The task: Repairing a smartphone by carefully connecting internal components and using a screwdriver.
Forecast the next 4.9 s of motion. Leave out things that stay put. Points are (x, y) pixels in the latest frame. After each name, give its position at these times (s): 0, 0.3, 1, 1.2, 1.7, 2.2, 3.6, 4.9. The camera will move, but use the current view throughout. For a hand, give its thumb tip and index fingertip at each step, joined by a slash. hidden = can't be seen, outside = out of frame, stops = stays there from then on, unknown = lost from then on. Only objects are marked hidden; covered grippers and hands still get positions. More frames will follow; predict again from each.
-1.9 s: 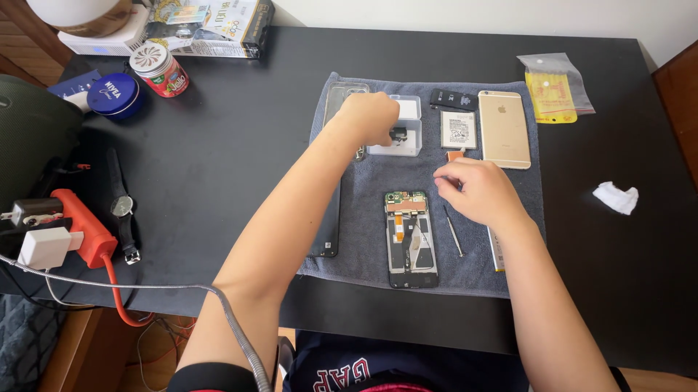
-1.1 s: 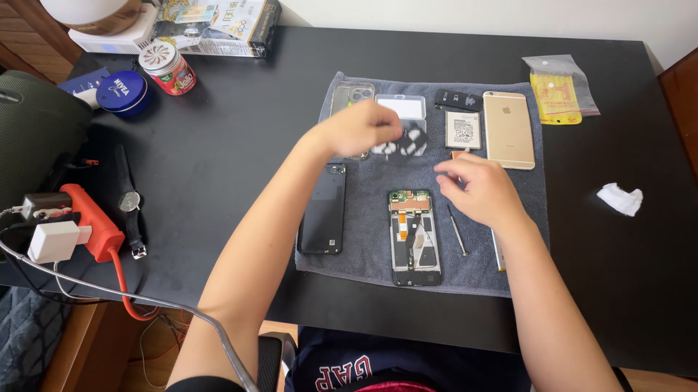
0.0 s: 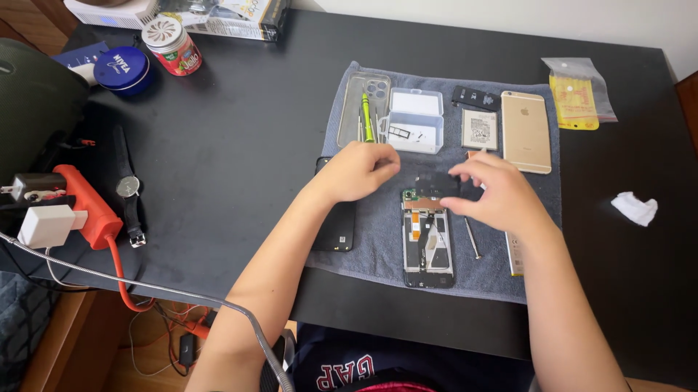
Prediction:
black motherboard cover plate: (437, 185) (425, 197) (423, 199) (423, 199) (423, 199) (424, 199) (426, 198) (419, 194)
left hand: (395, 168)/(396, 169) (394, 182)/(393, 181) (400, 199)/(403, 198) (406, 205)/(408, 195) (410, 212)/(409, 194) (409, 212)/(408, 195) (410, 210)/(418, 190) (409, 161)/(408, 157)
right hand: (449, 206)/(451, 176) (442, 215)/(441, 189) (443, 215)/(437, 189) (444, 212)/(437, 192) (442, 213)/(438, 193) (442, 213)/(438, 194) (462, 218)/(467, 218) (461, 220)/(467, 221)

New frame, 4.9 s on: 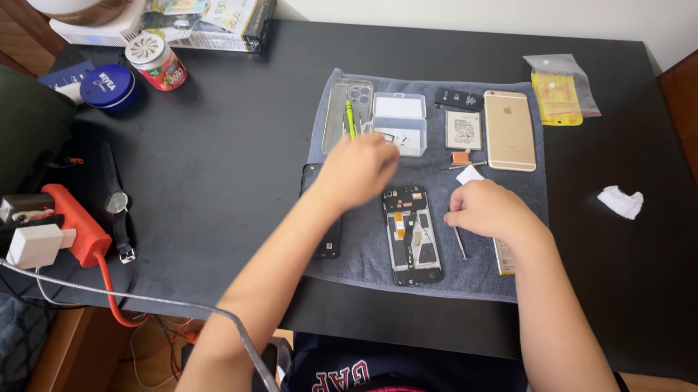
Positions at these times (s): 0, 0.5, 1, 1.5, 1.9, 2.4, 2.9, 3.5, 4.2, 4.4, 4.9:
small silver screwdriver: (459, 241) (459, 241) (459, 241) (459, 241) (468, 240) (477, 235) (415, 184) (413, 183) (412, 194) (427, 183) (442, 163)
left hand: (392, 166)/(392, 163) (404, 132)/(408, 135) (405, 133)/(410, 130) (406, 133)/(409, 128) (394, 161)/(390, 159) (371, 178)/(374, 169) (390, 185)/(390, 179) (392, 186)/(392, 181) (394, 195)/(391, 197) (408, 193)/(410, 187) (421, 186)/(435, 158)
right hand: (447, 223)/(454, 223) (448, 224)/(454, 224) (448, 223)/(454, 225) (449, 223)/(455, 223) (446, 227)/(454, 224) (453, 224)/(461, 225) (428, 186)/(416, 183) (426, 182)/(415, 183) (426, 190)/(413, 193) (436, 177)/(435, 171) (445, 160)/(451, 143)

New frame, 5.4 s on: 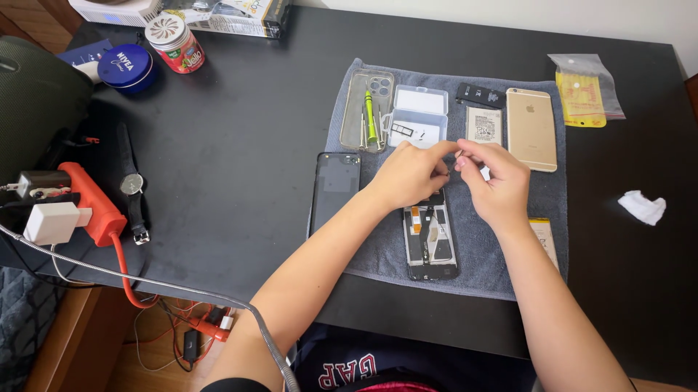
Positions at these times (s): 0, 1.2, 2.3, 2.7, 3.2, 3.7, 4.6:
small silver screwdriver: (457, 158) (454, 157) (451, 158) (460, 160) (480, 149) (492, 148) (472, 154)
left hand: (443, 179)/(457, 150) (439, 179)/(453, 153) (439, 177)/(449, 155) (431, 169)/(441, 157) (446, 168)/(453, 161) (449, 166)/(456, 155) (429, 169)/(436, 169)
right hand: (462, 156)/(459, 144) (458, 158)/(453, 145) (454, 158)/(451, 146) (471, 153)/(472, 138) (488, 146)/(494, 130) (501, 142)/(510, 125) (479, 154)/(494, 135)

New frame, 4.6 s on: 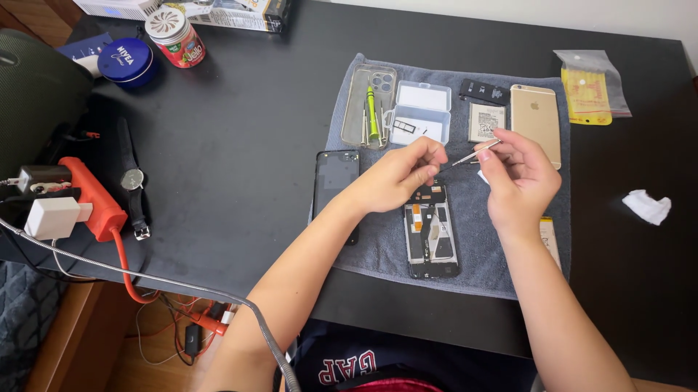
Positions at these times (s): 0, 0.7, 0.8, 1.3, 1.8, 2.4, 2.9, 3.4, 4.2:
left hand: (432, 167)/(439, 167) (437, 166)/(446, 159) (438, 165)/(447, 158) (436, 164)/(445, 163) (437, 161)/(447, 161) (430, 172)/(438, 167) (440, 171)/(443, 155) (440, 174)/(446, 155) (440, 179)/(449, 159)
right hand: (483, 152)/(498, 133) (490, 150)/(507, 132) (490, 150)/(507, 133) (486, 153)/(503, 135) (484, 156)/(501, 136) (499, 146)/(514, 131) (497, 149)/(513, 134) (493, 152)/(507, 135) (478, 153)/(489, 136)

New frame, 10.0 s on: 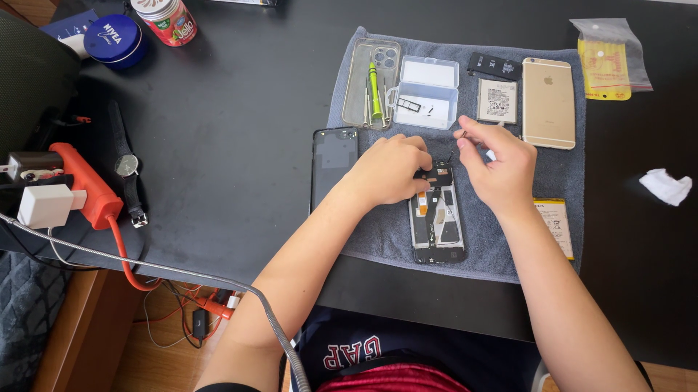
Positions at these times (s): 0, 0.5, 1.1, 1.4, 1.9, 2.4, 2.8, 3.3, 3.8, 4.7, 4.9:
small silver screwdriver: (456, 145) (456, 145) (457, 145) (456, 145) (456, 146) (456, 145) (470, 141) (491, 132) stops
left hand: (425, 186)/(428, 171) (424, 186)/(428, 171) (425, 186)/(428, 171) (424, 186)/(428, 171) (424, 186)/(428, 171) (425, 186)/(428, 171) (425, 186)/(428, 170) (422, 105)/(418, 107) (422, 98)/(426, 101) stops
right hand: (462, 137)/(460, 120) (463, 137)/(460, 121) (462, 137)/(460, 122) (463, 137)/(460, 122) (462, 137)/(460, 121) (463, 136)/(461, 121) (478, 131)/(484, 111) (494, 124)/(505, 104) stops

